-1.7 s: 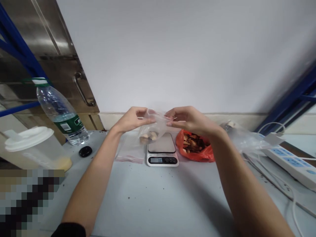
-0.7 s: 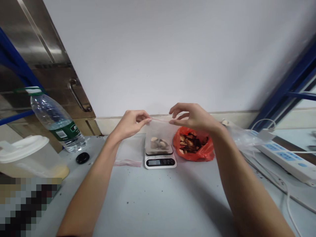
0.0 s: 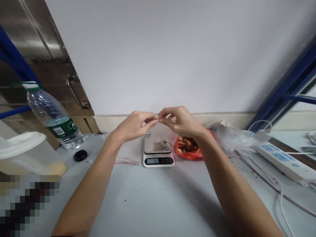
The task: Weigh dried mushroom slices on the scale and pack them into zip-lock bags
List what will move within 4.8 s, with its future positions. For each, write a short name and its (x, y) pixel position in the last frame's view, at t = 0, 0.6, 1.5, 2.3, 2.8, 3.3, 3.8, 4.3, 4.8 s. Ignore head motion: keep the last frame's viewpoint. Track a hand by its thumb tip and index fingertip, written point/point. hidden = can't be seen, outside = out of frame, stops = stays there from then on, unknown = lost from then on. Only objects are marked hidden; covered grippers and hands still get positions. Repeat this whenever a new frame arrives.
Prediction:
clear zip-lock bag with mushroom slices: (161, 135) (154, 134) (202, 104) (234, 133) stops
left hand: (156, 121)/(156, 126) (146, 119)/(144, 126) (198, 105)/(196, 105) (196, 137)/(192, 144) unknown
right hand: (159, 121)/(157, 124) (169, 121)/(168, 125) (209, 106)/(197, 104) (243, 129)/(230, 121) (223, 129)/(214, 130) (191, 153)/(183, 138) (183, 153)/(183, 147) (186, 151)/(184, 147) (189, 144)/(187, 143)

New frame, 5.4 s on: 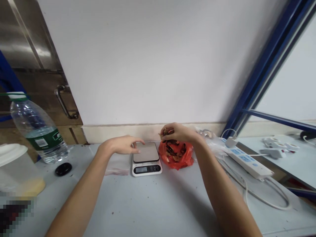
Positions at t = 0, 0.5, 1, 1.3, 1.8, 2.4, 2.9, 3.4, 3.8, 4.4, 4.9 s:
clear zip-lock bag: hidden hidden hidden hidden hidden (116, 163) (116, 163) (118, 165) (115, 154) (115, 157) (116, 158)
handful of dried mushroom slices: (168, 132) (145, 146) (148, 153) (148, 153) (149, 153) (145, 150) stops
left hand: (138, 152)/(144, 144) (133, 151)/(136, 145) (133, 150)/(136, 144) (133, 150)/(135, 144) (132, 150)/(135, 145) (126, 150)/(126, 148) (121, 153)/(123, 150) (118, 167)/(123, 164) (113, 153)/(118, 150) (113, 149)/(120, 147) (114, 149)/(121, 147)
right hand: (162, 139)/(160, 138) (147, 151)/(140, 150) (147, 149)/(139, 146) (153, 145)/(148, 144) (156, 157)/(151, 158) (158, 140)/(152, 138) (160, 146)/(148, 143) (161, 144)/(151, 142) (156, 145)/(150, 143) (149, 155)/(146, 152) (151, 157)/(148, 156)

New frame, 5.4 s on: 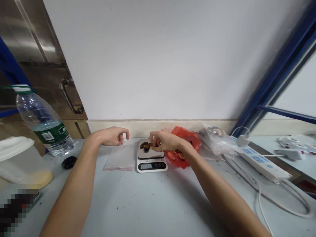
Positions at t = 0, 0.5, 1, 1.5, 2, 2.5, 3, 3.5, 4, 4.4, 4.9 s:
clear zip-lock bag: (120, 153) (120, 153) (120, 152) (121, 151) (125, 147) (129, 144) (136, 136) (142, 135) (129, 146) (129, 147) (133, 147)
handful of dried mushroom slices: (149, 146) (149, 146) (149, 146) (149, 146) (149, 146) (149, 146) (149, 146) (149, 146) (152, 147) (152, 145) (147, 137)
left hand: (119, 144)/(126, 142) (118, 144)/(127, 141) (120, 143)/(127, 139) (121, 142)/(127, 138) (134, 137)/(131, 132) (133, 132)/(132, 129) (138, 127)/(139, 125) (152, 145)/(149, 113) (136, 151)/(141, 133) (136, 152)/(142, 136) (145, 154)/(148, 140)
right hand: (155, 150)/(151, 146) (160, 145)/(157, 140) (158, 146)/(155, 142) (183, 140)/(175, 136) (144, 138)/(138, 136) (146, 132)/(147, 130) (149, 132)/(147, 135) (143, 126)/(147, 126) (149, 147)/(153, 140) (157, 146)/(152, 144) (149, 141)/(144, 138)

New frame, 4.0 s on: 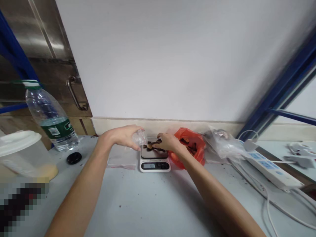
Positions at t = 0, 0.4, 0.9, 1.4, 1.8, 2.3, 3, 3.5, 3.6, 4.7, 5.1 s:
clear zip-lock bag: (132, 145) (133, 145) (137, 146) (128, 144) (125, 145) (134, 148) (143, 142) (150, 143) (151, 142) (154, 144) (152, 144)
handful of dried mushroom slices: (155, 146) (155, 145) (151, 136) (126, 147) (118, 148) (132, 153) (143, 152) (153, 151) (154, 150) (156, 152) (152, 151)
left hand: (140, 150)/(145, 132) (140, 151)/(145, 135) (148, 154)/(152, 140) (140, 144)/(141, 124) (132, 147)/(137, 129) (145, 148)/(150, 133) (142, 135)/(146, 132) (144, 128)/(142, 134) (144, 127)/(143, 130) (152, 131)/(146, 135) (146, 127)/(140, 131)
right hand: (153, 146)/(156, 140) (160, 146)/(155, 144) (153, 140)/(148, 137) (151, 130)/(147, 130) (150, 147)/(145, 150) (150, 132)/(142, 132) (152, 133)/(157, 134) (154, 130)/(163, 131) (155, 130)/(164, 130) (155, 132)/(155, 134) (159, 129)/(162, 132)

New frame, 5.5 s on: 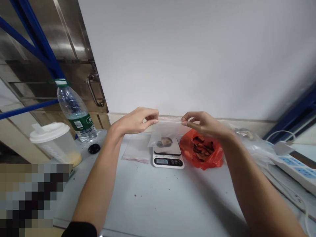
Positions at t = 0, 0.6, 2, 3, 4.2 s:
clear zip-lock bag: (166, 134) (164, 132) (244, 140) (243, 143) (243, 143)
handful of dried mushroom slices: (164, 142) (160, 141) (235, 131) hidden (224, 139)
left hand: (157, 121)/(152, 125) (159, 118)/(160, 122) (192, 146)/(191, 150) (174, 139)/(173, 141) (164, 140)/(164, 137)
right hand: (179, 122)/(183, 126) (175, 130)/(174, 125) (228, 133)/(222, 126) (223, 127)/(214, 124) (189, 142)/(190, 143)

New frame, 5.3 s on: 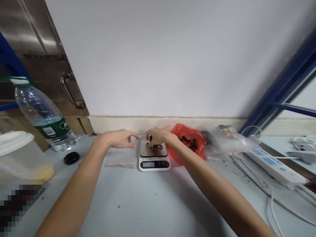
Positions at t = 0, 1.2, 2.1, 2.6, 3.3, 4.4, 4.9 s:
clear zip-lock bag: (121, 157) (121, 157) (121, 157) (123, 160) (119, 152) (129, 149) (141, 136)
left hand: (136, 146)/(138, 140) (138, 148)/(140, 143) (122, 171)/(123, 161) (123, 171)/(123, 163) (118, 145)/(124, 144) (142, 130)/(141, 130) (152, 150)/(154, 112)
right hand: (152, 147)/(146, 142) (182, 148)/(183, 147) (148, 130)/(148, 133) (150, 132)/(149, 135) (151, 133)/(150, 134) (149, 133)/(144, 134) (144, 136)/(139, 126)

